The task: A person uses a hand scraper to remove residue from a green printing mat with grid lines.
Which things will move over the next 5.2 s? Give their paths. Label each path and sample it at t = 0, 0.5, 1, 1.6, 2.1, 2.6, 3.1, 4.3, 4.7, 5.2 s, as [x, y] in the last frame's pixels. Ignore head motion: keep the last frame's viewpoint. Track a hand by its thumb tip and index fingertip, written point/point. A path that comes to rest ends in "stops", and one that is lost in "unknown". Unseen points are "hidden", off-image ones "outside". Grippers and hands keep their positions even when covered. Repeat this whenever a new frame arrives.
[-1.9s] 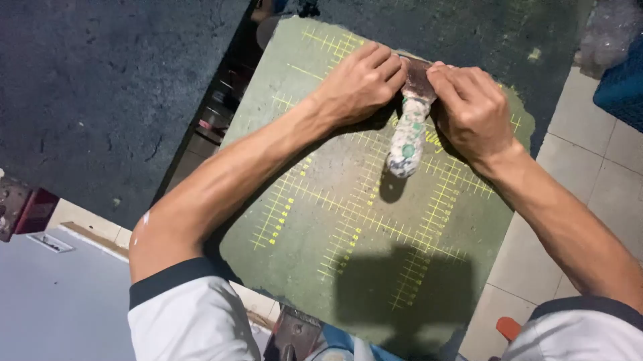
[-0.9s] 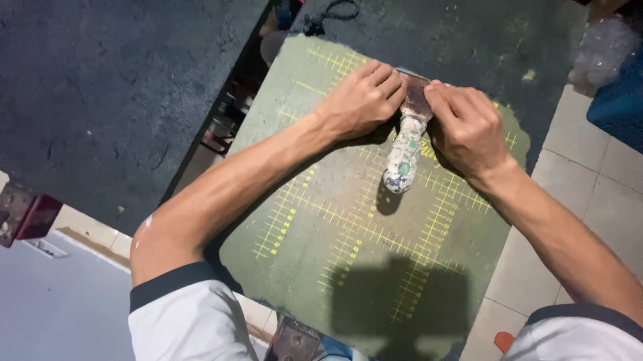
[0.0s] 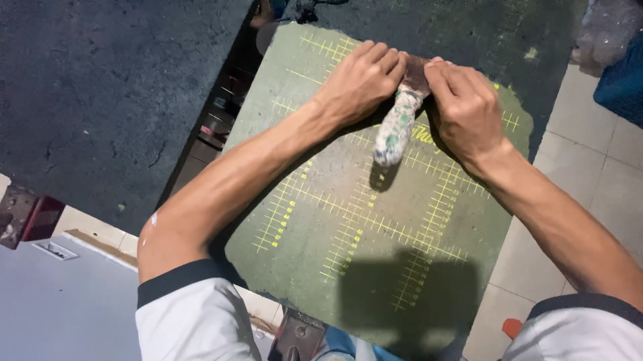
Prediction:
paint-speckled hand scraper: [404, 110] [405, 115] [410, 109] [408, 115] [409, 109] [409, 115] [407, 100] [383, 116] [386, 113] [392, 105]
left hand: [395, 70]/[397, 56] [398, 74]/[395, 71] [397, 68]/[403, 58] [400, 74]/[399, 70] [402, 68]/[408, 51] [403, 74]/[401, 67] [402, 62]/[407, 41] [364, 74]/[374, 60] [368, 73]/[375, 58] [373, 71]/[373, 59]
right hand: [434, 77]/[428, 67] [441, 80]/[431, 70] [435, 77]/[429, 68] [446, 81]/[434, 72] [437, 75]/[433, 67] [442, 82]/[433, 73] [446, 78]/[432, 56] [406, 74]/[398, 65] [409, 73]/[399, 63] [418, 70]/[401, 57]

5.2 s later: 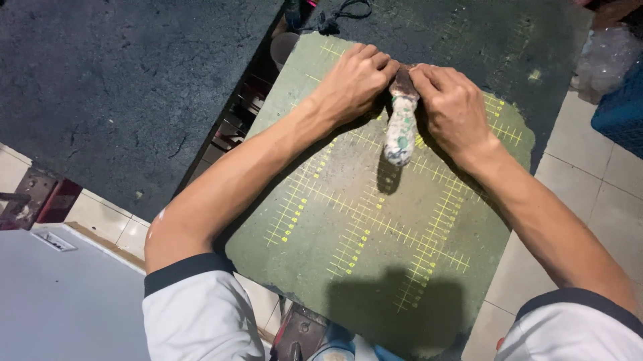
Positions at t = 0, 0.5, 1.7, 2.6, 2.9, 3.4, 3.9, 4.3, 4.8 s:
paint-speckled hand scraper: [403, 114] [395, 116] [389, 115] [386, 113] [376, 100] [400, 77] [385, 113] [378, 111] [378, 112]
left hand: [387, 81]/[388, 71] [384, 82]/[390, 64] [375, 74]/[389, 59] [379, 67]/[388, 58] [384, 68]/[385, 55] [396, 63]/[392, 44] [372, 67]/[372, 68] [371, 63]/[372, 62] [361, 71]/[360, 73]
right hand: [430, 83]/[415, 70] [421, 85]/[411, 77] [425, 83]/[412, 69] [425, 80]/[414, 70] [410, 80]/[410, 65] [424, 70]/[424, 48] [420, 77]/[412, 75] [422, 78]/[410, 72] [411, 77]/[404, 76]

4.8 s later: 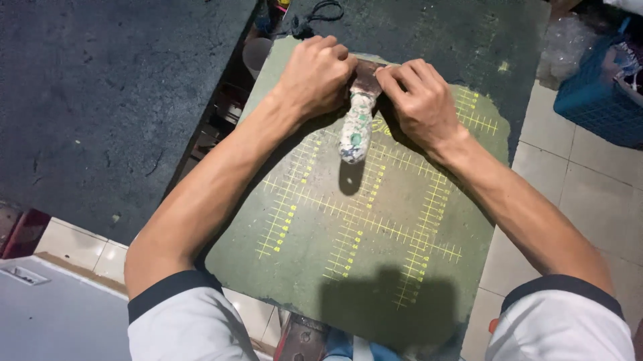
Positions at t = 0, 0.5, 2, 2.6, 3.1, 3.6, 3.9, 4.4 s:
paint-speckled hand scraper: [360, 112] [356, 108] [379, 98] [394, 127] [399, 125] [397, 119] [396, 113] [436, 107]
left hand: [339, 73]/[338, 75] [333, 64]/[337, 69] [366, 70]/[368, 54] [389, 89]/[394, 77] [390, 88]/[405, 73] [392, 87]/[401, 69] [389, 80]/[400, 69] [392, 85]/[392, 51]
right hand: [390, 76]/[383, 75] [393, 75]/[380, 67] [408, 69]/[402, 65] [415, 95]/[410, 83] [425, 94]/[419, 81] [426, 88]/[418, 74] [431, 85]/[418, 72] [424, 94]/[427, 66]

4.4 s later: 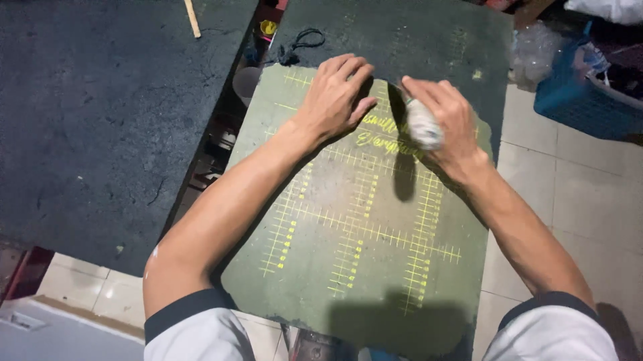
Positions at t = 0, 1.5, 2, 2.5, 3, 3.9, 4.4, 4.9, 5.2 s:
paint-speckled hand scraper: [418, 116] [401, 135] [394, 126] [388, 128] [406, 136] [483, 109] [469, 119] [446, 162] [446, 157]
left hand: [376, 99]/[372, 69] [379, 103]/[376, 69] [378, 103]/[375, 69] [378, 104]/[376, 70] [377, 103]/[376, 69] [374, 93]/[374, 78] [384, 76]/[376, 73] [401, 80]/[402, 82] [405, 78]/[407, 76]
right hand: [406, 105]/[405, 80] [405, 111]/[400, 93] [400, 111]/[400, 87] [399, 108]/[396, 89] [405, 118]/[401, 95] [435, 75]/[429, 62] [425, 84]/[431, 73] [431, 138]/[426, 109] [433, 133]/[423, 108]

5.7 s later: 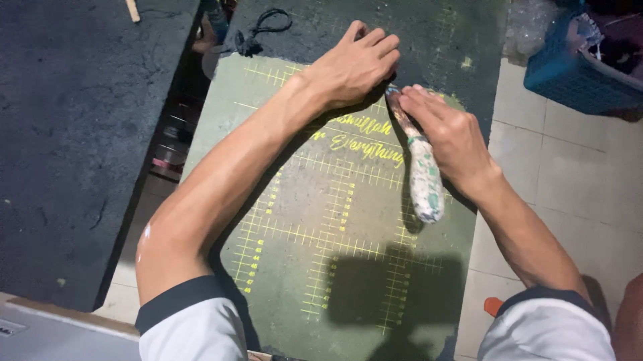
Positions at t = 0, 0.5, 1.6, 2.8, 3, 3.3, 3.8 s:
paint-speckled hand scraper: [418, 152] [418, 155] [408, 149] [406, 147] [404, 142] [395, 138] [394, 139]
left hand: [389, 66]/[385, 63] [381, 64]/[384, 61] [386, 63]/[385, 66] [381, 58]/[379, 58] [388, 64]/[376, 64] [377, 67]/[377, 68] [377, 59]/[376, 68]
right hand: [411, 121]/[402, 97] [403, 123]/[403, 104] [393, 120]/[396, 101] [392, 105]/[395, 87] [391, 110]/[389, 96] [387, 110]/[390, 89] [386, 101]/[385, 93]

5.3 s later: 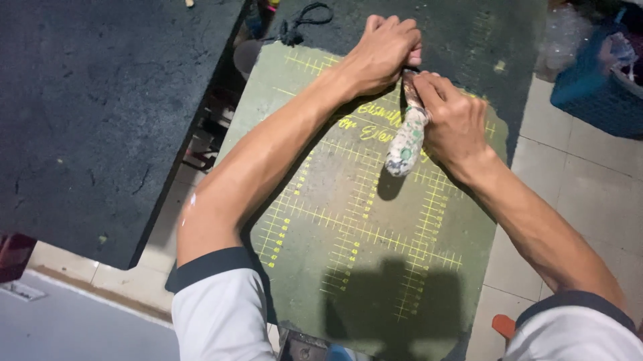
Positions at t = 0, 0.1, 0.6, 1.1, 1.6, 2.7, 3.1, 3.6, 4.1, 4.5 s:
paint-speckled hand scraper: [411, 123] [427, 125] [424, 123] [420, 129] [422, 130] [421, 133] [423, 125] [425, 126] [422, 131] [416, 128]
left hand: [406, 51]/[407, 61] [411, 49]/[408, 60] [409, 48]/[407, 58] [410, 48]/[407, 59] [406, 46]/[407, 58] [402, 46]/[406, 56] [394, 53]/[406, 58] [391, 52]/[405, 57] [392, 50]/[406, 55] [398, 46]/[406, 56]
right hand: [412, 89]/[413, 78] [412, 99]/[416, 82] [415, 96]/[417, 82] [408, 101]/[418, 84] [416, 97]/[421, 84] [418, 97]/[420, 88] [419, 99]/[421, 83] [414, 95]/[424, 87] [412, 97]/[416, 91] [413, 96]/[420, 84]

